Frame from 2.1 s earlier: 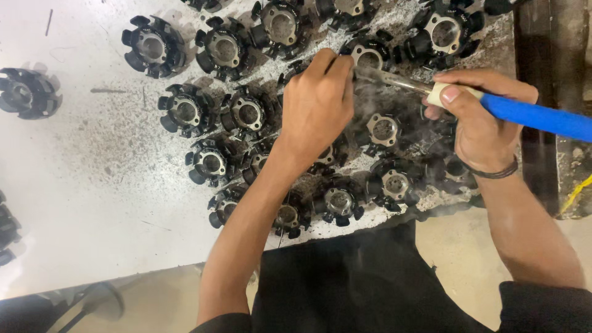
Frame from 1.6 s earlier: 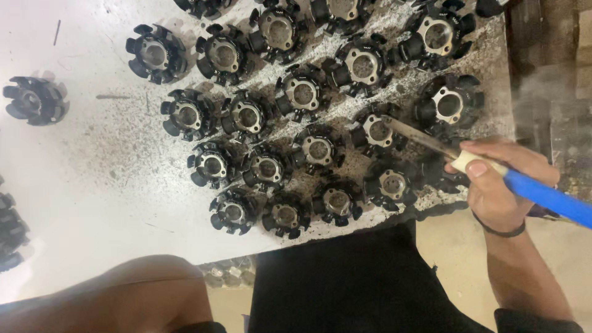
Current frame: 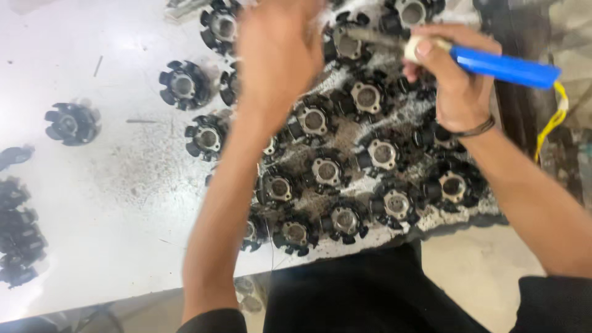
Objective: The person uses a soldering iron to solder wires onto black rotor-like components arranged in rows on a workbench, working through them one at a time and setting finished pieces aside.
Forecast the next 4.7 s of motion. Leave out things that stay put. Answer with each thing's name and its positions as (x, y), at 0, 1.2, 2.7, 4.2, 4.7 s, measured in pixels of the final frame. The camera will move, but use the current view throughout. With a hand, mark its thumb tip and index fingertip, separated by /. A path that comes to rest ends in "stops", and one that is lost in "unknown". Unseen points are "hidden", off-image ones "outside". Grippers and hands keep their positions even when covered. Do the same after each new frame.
blue-handled soldering iron: (460, 56) (455, 68) stops
thin solder wire: (262, 176) (284, 164) (288, 160) hidden (235, 135)
left hand: (327, 14)/outside (324, 63)/(330, 51) (325, 55)/(332, 49) unknown
right hand: (424, 47)/(415, 37) (424, 57)/(413, 53) (420, 53)/(410, 53) (427, 44)/(417, 39) (425, 47)/(417, 44)

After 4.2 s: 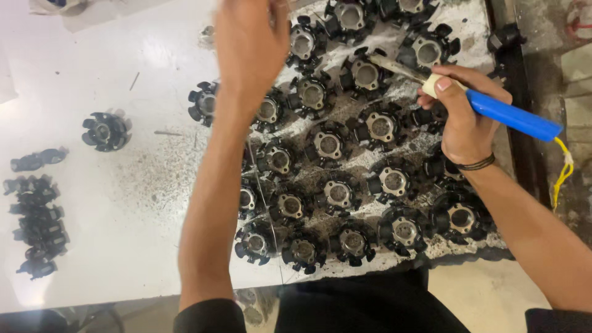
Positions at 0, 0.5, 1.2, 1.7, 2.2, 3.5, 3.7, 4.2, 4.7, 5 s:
blue-handled soldering iron: (472, 99) (471, 101) (469, 101) (476, 99) (391, 41) stops
thin solder wire: hidden (252, 151) (254, 153) (249, 161) (259, 165) (268, 165) stops
right hand: (445, 80)/(435, 73) (442, 82)/(435, 78) (440, 83)/(432, 77) (447, 76)/(439, 67) (362, 36)/(355, 31) stops

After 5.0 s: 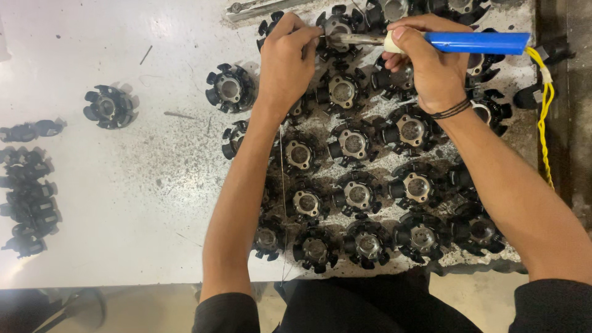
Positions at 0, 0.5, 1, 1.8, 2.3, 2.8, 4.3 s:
blue-handled soldering iron: (431, 42) (429, 45) (436, 46) (426, 51) (422, 58) (420, 59) (425, 53)
right hand: (401, 30)/(393, 28) (397, 34)/(389, 32) (405, 30)/(398, 26) (394, 38)/(388, 35) (391, 47)/(386, 41) (392, 44)/(387, 39) (395, 41)/(390, 34)

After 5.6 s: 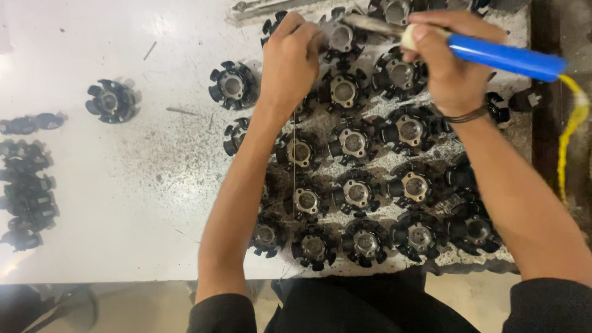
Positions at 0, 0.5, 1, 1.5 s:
blue-handled soldering iron: (454, 44) (500, 40) (491, 43) (485, 52)
thin solder wire: (295, 153) (290, 150) (305, 144) (305, 144)
left hand: (317, 27)/(320, 24) (374, 11)/outside (364, 22)/(372, 16) (366, 17)/(374, 13)
right hand: (428, 28)/(418, 18) (482, 21)/(473, 15) (464, 26)/(454, 22) (460, 30)/(449, 36)

